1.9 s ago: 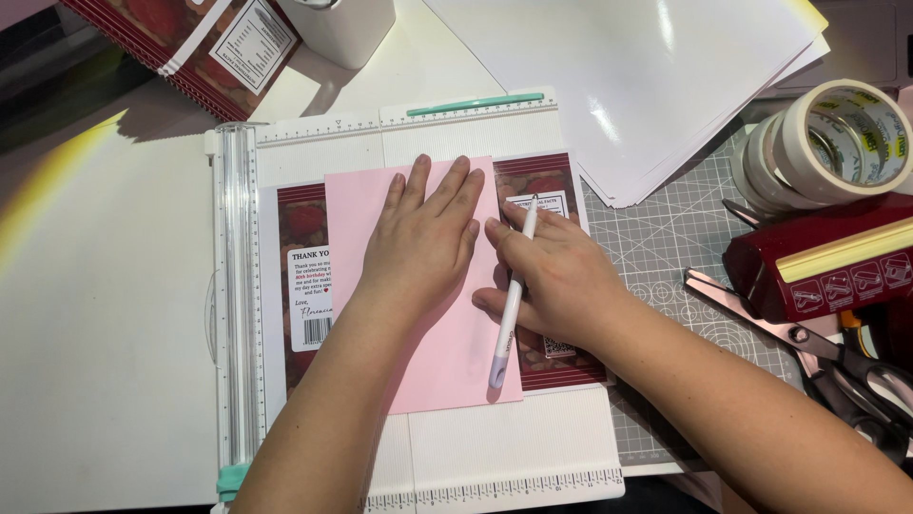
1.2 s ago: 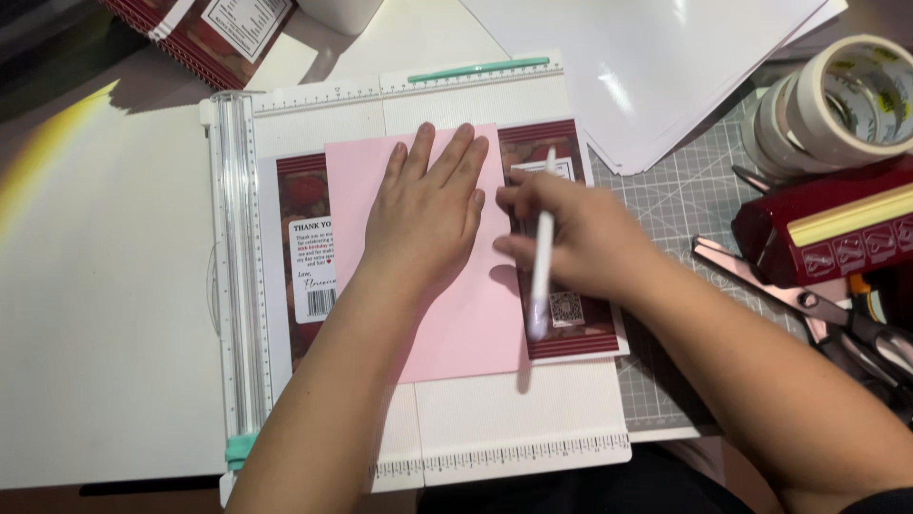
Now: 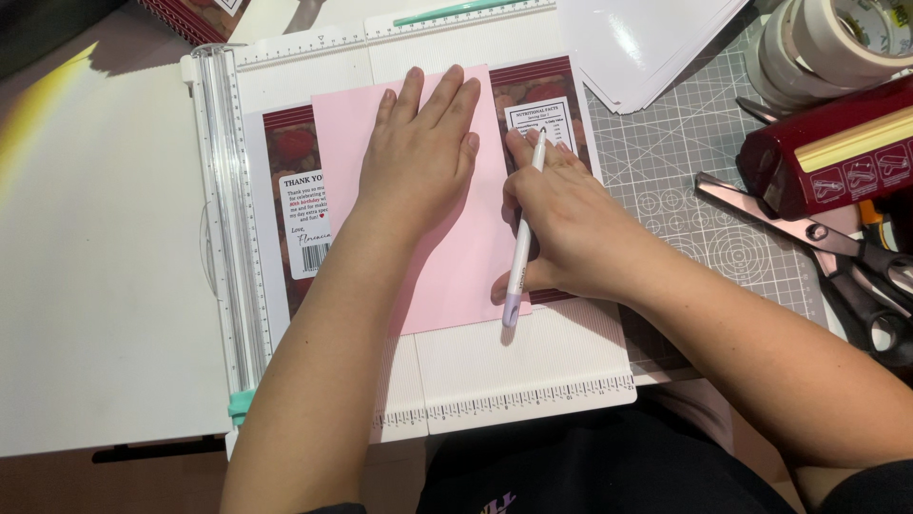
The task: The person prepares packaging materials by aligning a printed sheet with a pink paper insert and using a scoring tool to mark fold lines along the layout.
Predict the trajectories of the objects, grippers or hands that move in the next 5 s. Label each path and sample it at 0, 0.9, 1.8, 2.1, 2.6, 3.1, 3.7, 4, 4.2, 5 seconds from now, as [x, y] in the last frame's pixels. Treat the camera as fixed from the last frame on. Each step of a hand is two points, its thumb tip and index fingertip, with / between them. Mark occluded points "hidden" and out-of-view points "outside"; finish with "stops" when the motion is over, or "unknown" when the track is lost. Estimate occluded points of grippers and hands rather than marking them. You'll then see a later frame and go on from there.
white scoring stylus: [525, 228] [558, 225] [539, 240] [537, 238] [567, 227] [532, 230] [527, 236] [529, 234] [628, 201] [575, 64]
right hand: [502, 307]/[522, 215] [521, 232]/[537, 194] [512, 289]/[531, 230] [509, 291]/[531, 228] [527, 234]/[547, 198] [497, 285]/[526, 210] [496, 300]/[526, 224] [499, 292]/[526, 221] [566, 170]/[568, 141] [510, 62]/[517, 69]

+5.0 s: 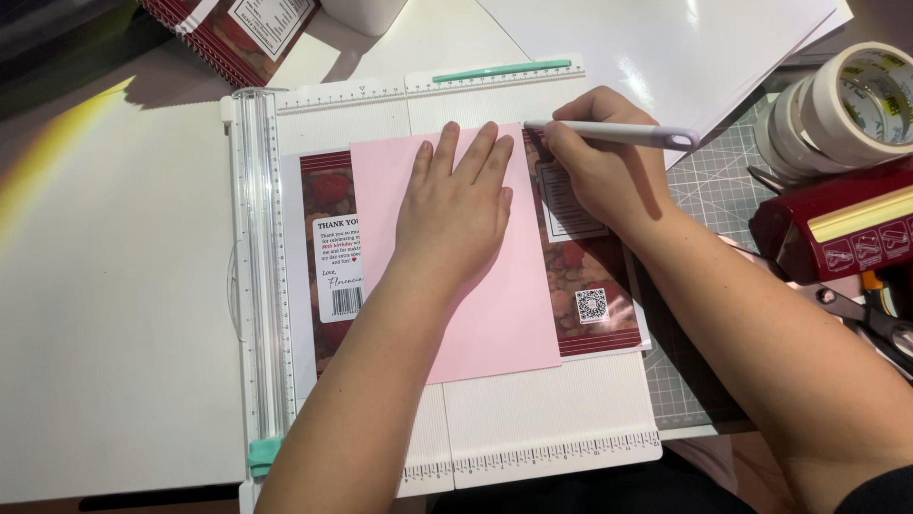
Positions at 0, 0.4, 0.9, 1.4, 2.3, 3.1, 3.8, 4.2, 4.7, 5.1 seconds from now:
white scoring stylus: [613, 133] [612, 137] [607, 149] [636, 244] [683, 446] [630, 208] [593, 150] [615, 236] [771, 442] [687, 300]
left hand: [506, 189]/[504, 139] [505, 189]/[504, 138] [507, 190]/[505, 138] [506, 188]/[505, 135] [508, 186]/[506, 134] [506, 186]/[505, 140] [508, 187]/[504, 136] [505, 188]/[505, 137] [508, 186]/[510, 141] [501, 190]/[493, 193]
right hand: [552, 127]/[556, 133] [547, 127]/[551, 133] [543, 133]/[552, 148] [567, 224]/[570, 228] [608, 409]/[612, 390] [561, 202]/[566, 184] [538, 139]/[541, 137] [557, 214]/[561, 212] [651, 379]/[632, 355] [634, 283]/[645, 263]

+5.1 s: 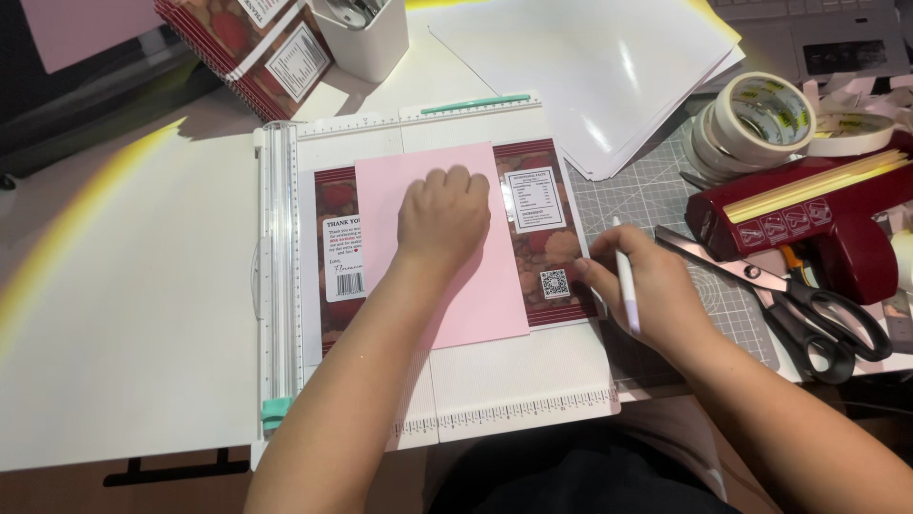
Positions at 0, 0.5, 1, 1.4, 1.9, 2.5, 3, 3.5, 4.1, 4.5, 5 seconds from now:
red printed glossy wrapper sheet: [442, 248] [450, 245] [446, 234] [457, 172] [504, 213] [703, 194] [673, 207] [664, 222] [515, 277] [515, 282] [511, 284]
pink paper insert: [441, 246] [442, 246] [446, 219] [441, 315] [551, 364] [681, 348] [684, 348] [686, 368] [605, 399] [615, 386] [611, 385]
white scoring stylus: [626, 278] [650, 250] [702, 213] [690, 237] [716, 243] [905, 206] [888, 207] [873, 207] [733, 229] [701, 240] [666, 251]
white scoring board with trimmer: [424, 271] [424, 271] [424, 271] [424, 271] [424, 271] [424, 271] [392, 273] [332, 291] [268, 299] stops
left hand: [474, 199]/[467, 202] [562, 355]/[502, 272] [468, 277]/[477, 242] [383, 249]/[393, 207] [468, 291]/[470, 261] [635, 325]/[610, 272] [576, 300]/[556, 245] [503, 289]/[498, 231] [373, 245]/[373, 223] [478, 265]/[470, 224] [580, 337]/[552, 266]
right hand: [582, 266]/[593, 252] [580, 251]/[599, 233] [625, 178]/[625, 171] [637, 215]/[618, 207] [624, 233]/[602, 228] [796, 223]/[769, 186] [784, 222]/[761, 219] [783, 236]/[751, 190] [645, 267]/[633, 231] [631, 248]/[648, 214] [626, 254]/[657, 224]

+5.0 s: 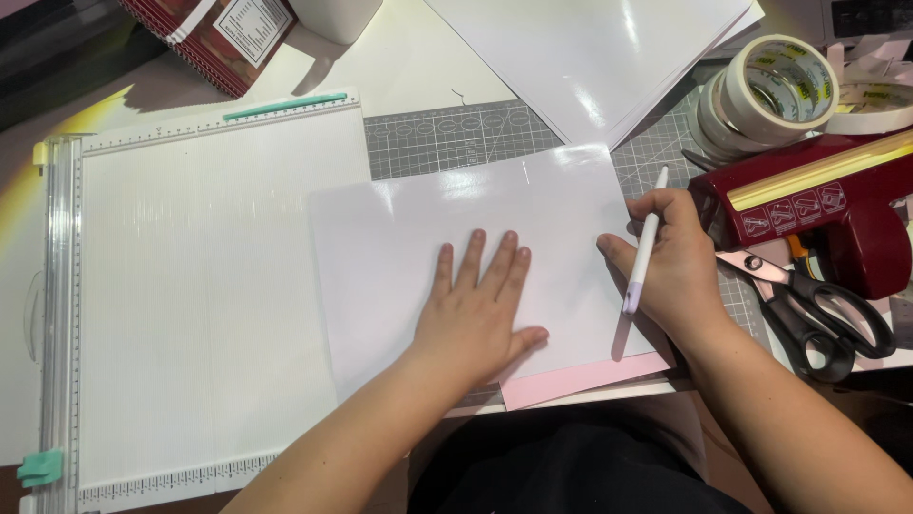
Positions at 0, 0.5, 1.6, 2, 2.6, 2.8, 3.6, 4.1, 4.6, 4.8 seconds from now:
red printed glossy wrapper sheet: [482, 274] [485, 275] [483, 280] [479, 284] [471, 290] [474, 292] [465, 284] [472, 281] [505, 276] [508, 279]
pink paper insert: [585, 380] [586, 377] [637, 367] [629, 70] [606, 0] [607, 40] stops
white scoring stylus: [646, 243] [647, 242] [720, 236] [792, 33] [535, 49] [496, 68] stops
left hand: [550, 336]/[525, 256] [587, 330]/[559, 284] [625, 391]/[598, 284] [624, 391]/[603, 290] [618, 382]/[600, 296] [616, 380]/[598, 296] [614, 400]/[604, 321] [608, 410]/[613, 341] [586, 318]/[579, 268] [560, 288]/[551, 241]
right hand: [605, 243]/[640, 212] [609, 241]/[643, 213] [634, 248]/[661, 215] [717, 47]/outside [535, 42]/[525, 14] [503, 52]/[485, 47] [599, 255]/[614, 193] [582, 222]/[629, 144] [650, 266]/[671, 206] [669, 237]/[663, 216]

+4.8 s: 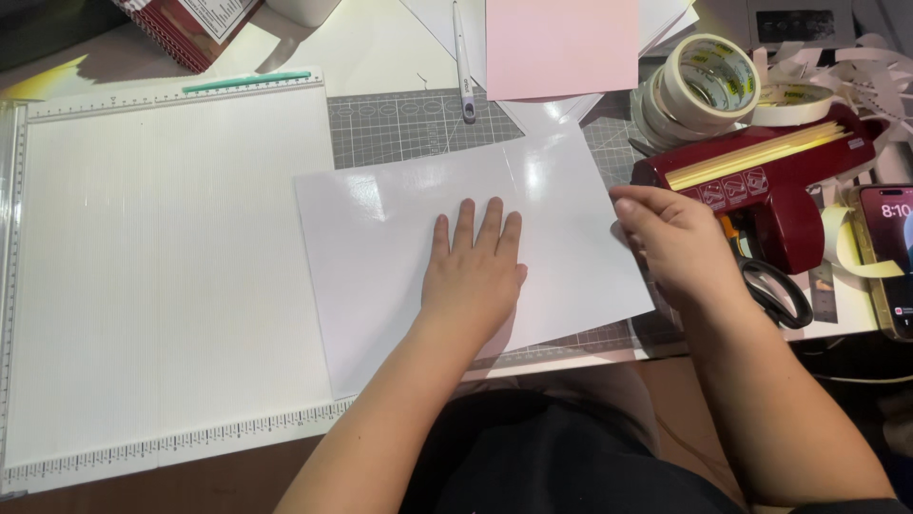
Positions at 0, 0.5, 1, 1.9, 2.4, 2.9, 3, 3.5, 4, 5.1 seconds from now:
red printed glossy wrapper sheet: [468, 257] [435, 265] [424, 264] [429, 266] [426, 265] [426, 263] [426, 265] [425, 260] stops
left hand: [517, 265]/[510, 221] [473, 197]/[471, 174] [494, 228]/[497, 185] [491, 233]/[491, 190] [490, 232]/[489, 190] [490, 231]/[490, 188] [490, 233]/[491, 189] [493, 233]/[493, 189] [505, 262]/[494, 190] [507, 286]/[486, 181]
right hand: [615, 215]/[612, 198] [526, 277]/[509, 206] [503, 273]/[496, 241] [518, 219]/[509, 187] [515, 187]/[502, 155] [545, 205]/[508, 184] [552, 220]/[514, 200] [577, 297]/[542, 288] [570, 347]/[562, 332] [494, 184]/[507, 134]

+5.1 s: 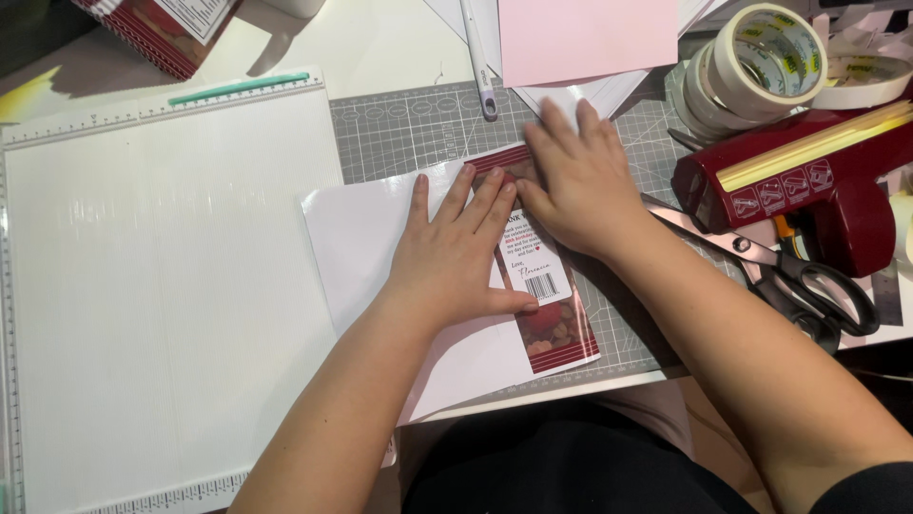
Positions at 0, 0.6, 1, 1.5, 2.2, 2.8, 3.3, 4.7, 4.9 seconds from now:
left hand: [538, 305]/[510, 189] [539, 306]/[512, 185] [540, 304]/[512, 183] [541, 300]/[516, 183] [533, 293]/[531, 213] [537, 315]/[525, 202] stops
right hand: [518, 189]/[530, 131] [522, 166]/[573, 120] [551, 276]/[575, 186] [596, 344]/[598, 247] [588, 367]/[560, 323] [546, 344]/[536, 263] [532, 229]/[530, 168] [530, 158]/[583, 83] [543, 213]/[584, 129]

